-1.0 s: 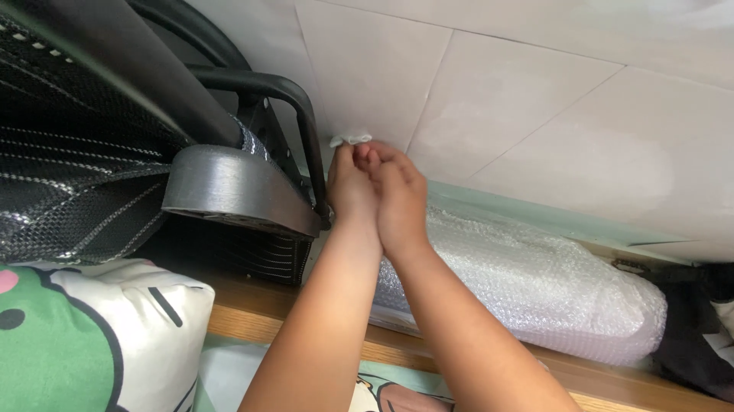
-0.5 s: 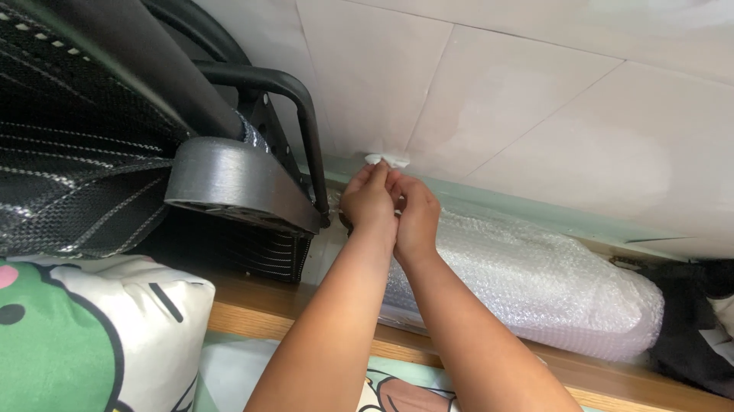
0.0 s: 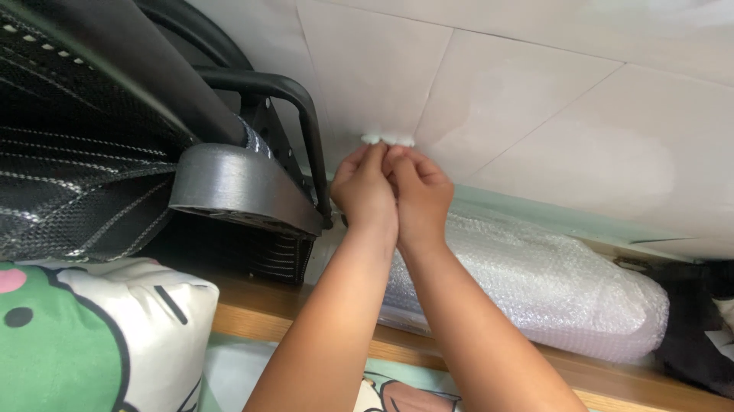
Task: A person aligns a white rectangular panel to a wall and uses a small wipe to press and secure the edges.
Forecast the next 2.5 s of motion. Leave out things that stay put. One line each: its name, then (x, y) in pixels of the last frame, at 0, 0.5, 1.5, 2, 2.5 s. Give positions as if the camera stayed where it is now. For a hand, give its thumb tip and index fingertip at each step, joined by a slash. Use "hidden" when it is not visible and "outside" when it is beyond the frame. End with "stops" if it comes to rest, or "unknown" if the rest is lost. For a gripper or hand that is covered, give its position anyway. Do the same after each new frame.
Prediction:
small white wipe: (388, 140) (414, 87) (406, 66) (382, 160) (379, 51)
left hand: (387, 145)/(378, 144) (403, 93)/(397, 103) (400, 80)/(391, 90) (390, 158)/(381, 158) (375, 69)/(377, 98)
right hand: (402, 163)/(394, 157) (431, 144)/(420, 132) (441, 106)/(436, 77) (396, 172)/(387, 161) (415, 88)/(401, 62)

